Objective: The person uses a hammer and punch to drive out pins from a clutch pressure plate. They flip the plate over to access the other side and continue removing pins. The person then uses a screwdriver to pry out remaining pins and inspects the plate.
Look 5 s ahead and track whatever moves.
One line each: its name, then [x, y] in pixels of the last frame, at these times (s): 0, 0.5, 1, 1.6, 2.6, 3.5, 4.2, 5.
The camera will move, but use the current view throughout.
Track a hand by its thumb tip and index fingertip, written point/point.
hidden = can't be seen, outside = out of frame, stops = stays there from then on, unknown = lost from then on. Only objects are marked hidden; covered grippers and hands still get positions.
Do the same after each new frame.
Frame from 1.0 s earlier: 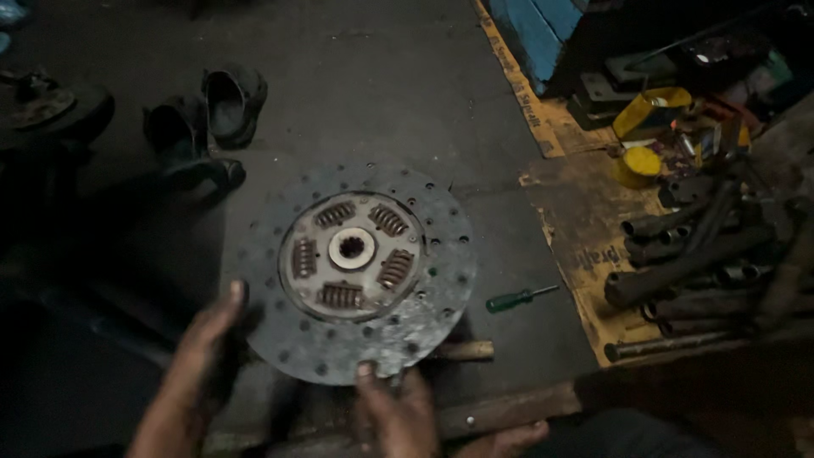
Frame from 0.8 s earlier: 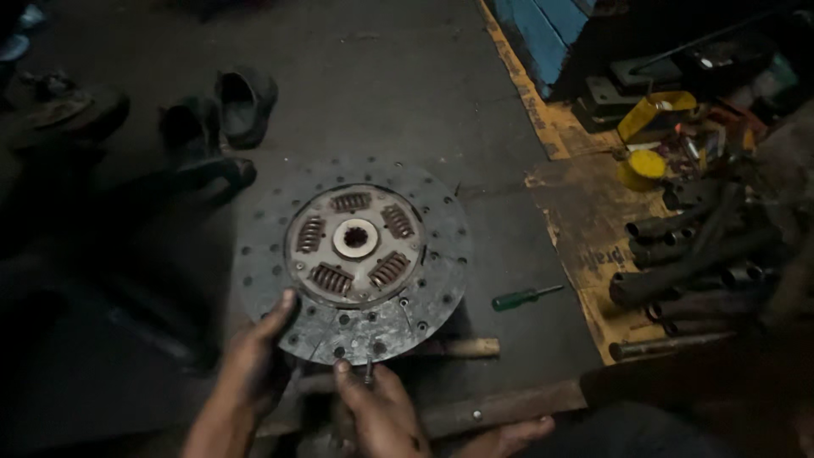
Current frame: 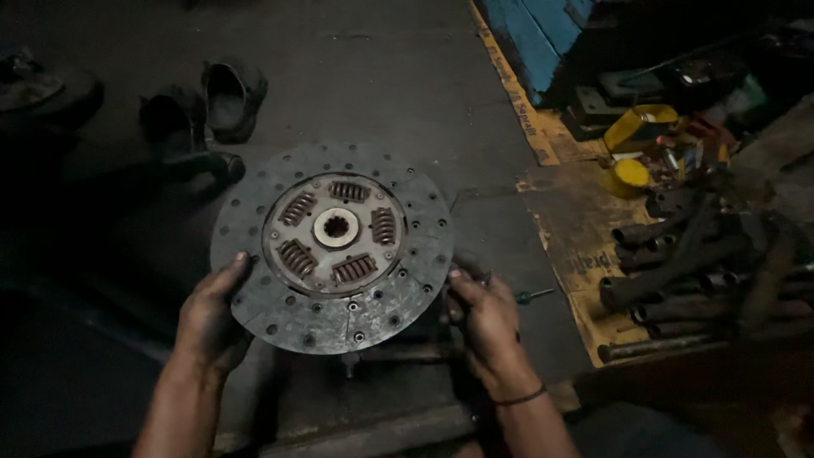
round clutch plate with springs: [336, 228] [261, 209] [316, 203] [311, 214] [331, 217] [300, 214] [316, 223] [328, 224]
small steel punch: [482, 279] [471, 220] [456, 208] [456, 225] [469, 231] hidden hidden [458, 224]
left hand: [237, 257]/[266, 254] [160, 268]/[195, 239] [212, 252]/[242, 227] [212, 252]/[238, 233] [229, 243]/[239, 249] [202, 251]/[241, 240] [209, 247]/[250, 232] [229, 252]/[257, 249]
right hand: [455, 275]/[451, 257] [446, 226]/[451, 212] [430, 211]/[439, 185] [432, 215]/[460, 201] [451, 221]/[464, 222] [429, 232]/[427, 210] [416, 237]/[434, 214] [430, 240]/[439, 208]

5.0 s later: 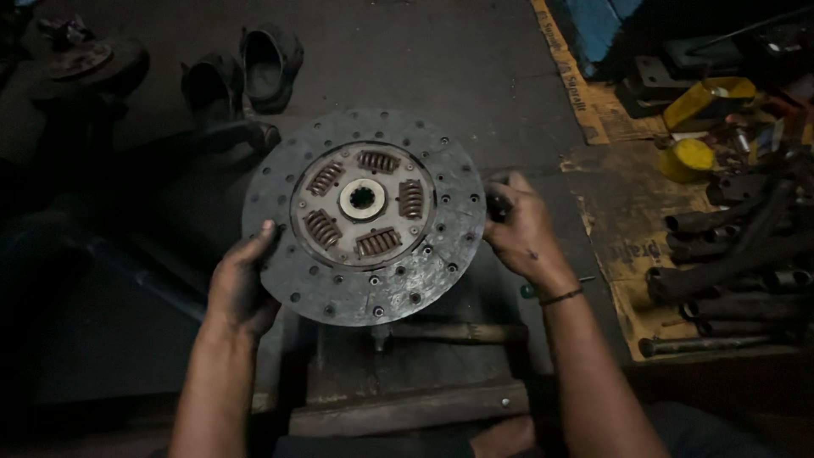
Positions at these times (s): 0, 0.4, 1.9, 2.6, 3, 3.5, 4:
round clutch plate with springs: [362, 198] [363, 198] [344, 197] [366, 199] [379, 196] [377, 197] [383, 192]
small steel punch: [496, 204] [500, 204] [503, 196] [513, 230] [530, 231] [575, 192] [504, 180]
left hand: [266, 222]/[293, 220] [256, 210]/[280, 223] [246, 196]/[263, 203] [266, 195]/[283, 193] [277, 194]/[292, 192] [275, 197]/[290, 196] [289, 197]/[299, 197]
right hand: [466, 219]/[477, 186] [470, 218]/[486, 195] [485, 179]/[480, 178] [502, 183]/[486, 190] [520, 183]/[508, 192] [545, 191]/[555, 186] [517, 186]/[513, 161]

